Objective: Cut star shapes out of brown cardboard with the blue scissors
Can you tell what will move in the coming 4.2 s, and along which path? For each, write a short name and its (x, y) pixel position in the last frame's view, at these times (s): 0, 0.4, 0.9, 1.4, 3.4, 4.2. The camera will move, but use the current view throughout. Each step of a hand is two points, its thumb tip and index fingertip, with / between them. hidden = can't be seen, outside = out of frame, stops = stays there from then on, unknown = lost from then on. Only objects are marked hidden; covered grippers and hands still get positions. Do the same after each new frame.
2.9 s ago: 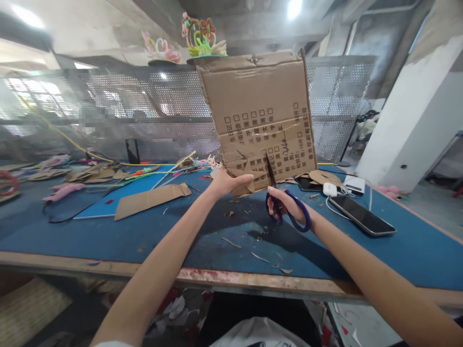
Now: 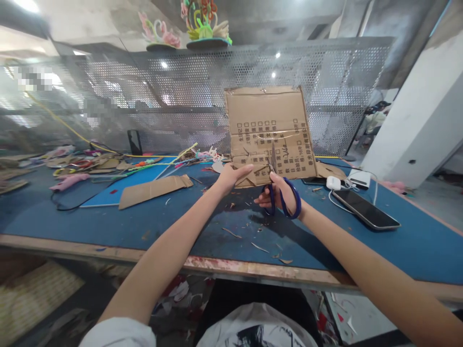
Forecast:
large printed cardboard sheet: (269, 135) (269, 133) (270, 133) (285, 111) (273, 125) (263, 126)
cardboard star: (250, 169) (247, 170) (249, 169) (254, 165) (249, 165) (241, 163)
left hand: (254, 167)/(254, 164) (253, 169)/(252, 165) (254, 169)/(255, 164) (253, 164)/(253, 165) (250, 161)/(247, 160) (244, 157)/(242, 157)

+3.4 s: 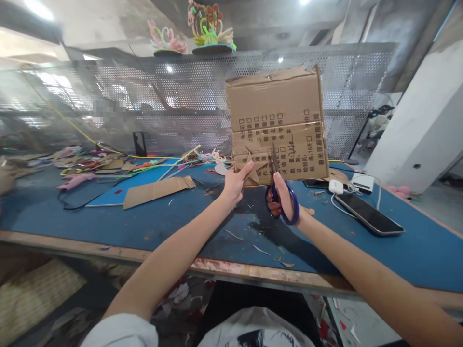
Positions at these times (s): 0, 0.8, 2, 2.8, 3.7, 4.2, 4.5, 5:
blue-handled scissors: hidden (274, 189) hidden (274, 189) (273, 187) (269, 188) (277, 186) (319, 177)
large printed cardboard sheet: (276, 127) (266, 128) (267, 118) (266, 118) (263, 114) (248, 113) (207, 129) (279, 151)
cardboard star: (252, 167) (244, 164) (243, 161) (242, 160) (241, 159) (229, 153) (211, 160) (273, 189)
left hand: (253, 163)/(250, 161) (247, 159)/(245, 158) (245, 157)/(242, 155) (243, 155)/(240, 154) (242, 154)/(239, 154) (230, 148)/(230, 150) (205, 153)/(208, 155) (278, 186)/(277, 189)

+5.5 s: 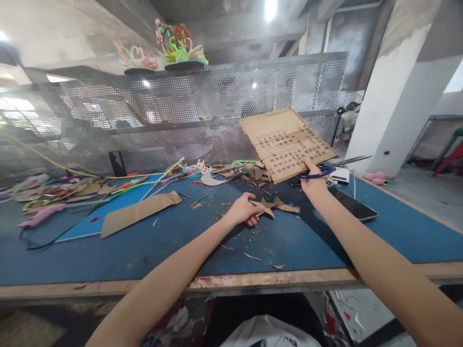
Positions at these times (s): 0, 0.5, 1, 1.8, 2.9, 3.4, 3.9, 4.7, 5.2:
blue-handled scissors: (326, 170) (313, 165) (272, 186) (266, 189) (269, 184) (278, 182) (275, 190) (264, 203) (259, 202)
large printed cardboard sheet: (287, 144) (255, 168) (192, 146) (213, 145) (219, 149) (241, 134) (231, 139) (215, 169) (217, 176)
left hand: (268, 209)/(259, 198) (239, 176)/(246, 184) (196, 160)/(207, 160) (225, 167)/(235, 180) (232, 169)/(243, 187) (209, 172)/(211, 175) (180, 103)/(195, 121) (195, 117)/(195, 138) (205, 122)/(201, 142)
right hand: (304, 160)/(310, 154) (295, 158)/(291, 156) (258, 185)/(263, 190) (259, 180)/(270, 201) (256, 170)/(260, 195) (267, 168)/(278, 187) (258, 188)/(273, 197) (249, 196)/(267, 218) (246, 191)/(258, 212)

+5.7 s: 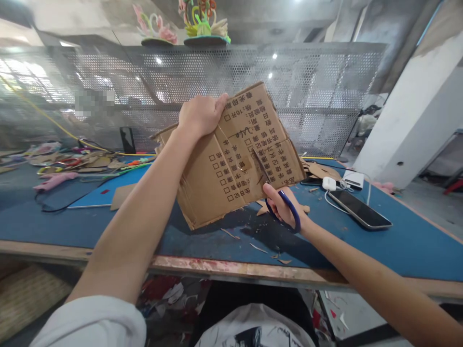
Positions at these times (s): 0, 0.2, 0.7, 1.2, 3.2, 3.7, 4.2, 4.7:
blue-handled scissors: (272, 193) (272, 191) (293, 197) hidden (317, 200) stops
large printed cardboard sheet: (233, 157) (226, 165) (192, 159) (230, 172) (158, 176) stops
cardboard star: (263, 207) (263, 207) (263, 207) (263, 207) (263, 207) (263, 207) (267, 211) (261, 184)
small printed cardboard square: hidden hidden hidden hidden (272, 186) (276, 181) (236, 172) (258, 188)
left hand: (225, 96)/(219, 117) (219, 108)/(213, 125) (167, 104)/(162, 126) (243, 110)/(228, 135) (159, 162)/(149, 153) (269, 189)/(270, 185) (227, 171)/(232, 169) (250, 183)/(253, 182)
right hand: (262, 185)/(276, 209) (257, 186)/(264, 205) (281, 192)/(296, 197) (267, 183)/(263, 175) (268, 187)/(265, 182) (292, 161)/(278, 171) (273, 209)/(273, 209) (268, 187)/(272, 186)

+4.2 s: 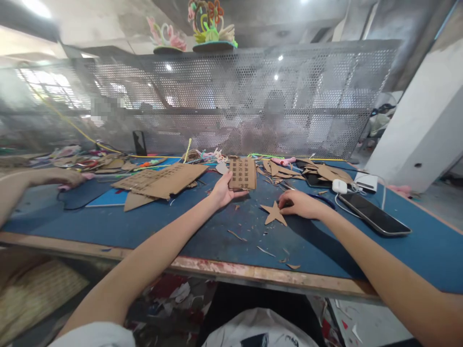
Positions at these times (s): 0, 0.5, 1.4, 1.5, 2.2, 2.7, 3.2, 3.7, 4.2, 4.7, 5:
cardboard star: (274, 213) (268, 185) (272, 189) (272, 188) (270, 187) (278, 181) (280, 201) (279, 194) (271, 183) (270, 186) (270, 187)
small printed cardboard square: (242, 173) (265, 189) (269, 188) (269, 188) (266, 189) (265, 185) (275, 202) (273, 197) (267, 185) stops
left hand: (233, 172)/(238, 170) (257, 184)/(259, 183) (261, 186)/(262, 183) (261, 185)/(261, 182) (267, 191)/(263, 184) (257, 179)/(261, 181) (277, 203)/(274, 196) (274, 200)/(271, 190) (269, 192)/(263, 184) (258, 181)/(266, 184) (258, 180)/(265, 185)
right hand: (280, 211)/(280, 211) (275, 188)/(279, 187) (279, 188)/(280, 187) (279, 186)/(283, 181) (273, 187)/(281, 176) (290, 172)/(293, 177) (276, 188)/(280, 192) (282, 178)/(288, 181) (272, 186)/(274, 188) stops

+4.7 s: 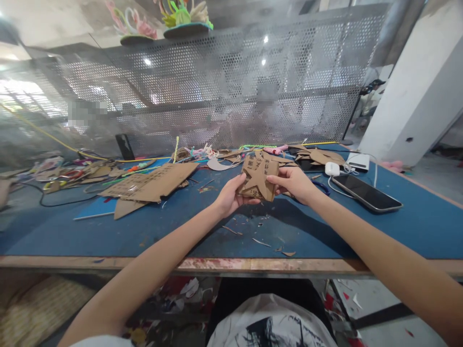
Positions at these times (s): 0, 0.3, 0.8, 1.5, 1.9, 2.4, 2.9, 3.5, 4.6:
blue-handled scissors: (320, 187) (320, 187) (320, 187) (320, 187) (293, 187) (305, 164) (284, 190) (287, 195) (281, 190)
cardboard star: (258, 178) (258, 180) (259, 180) (240, 173) (233, 163) (231, 147) (237, 147) (245, 154) (242, 154)
small printed cardboard square: (258, 177) (258, 179) (258, 181) (239, 170) (231, 160) (229, 142) (232, 143) (241, 148) (239, 146)
left hand: (248, 175)/(256, 176) (248, 173)/(256, 178) (259, 189)/(256, 178) (241, 168)/(243, 170) (229, 157)/(232, 162) (226, 140)/(230, 150) (231, 140)/(236, 151) (241, 147)/(245, 159) (239, 145)/(237, 152)
right hand: (264, 180)/(266, 179) (264, 181)/(266, 182) (263, 184)/(267, 184) (280, 181)/(283, 176) (298, 193)/(303, 191) (287, 169)/(294, 175) (286, 196)/(273, 199) (286, 199)/(287, 208) (275, 194)/(283, 205)

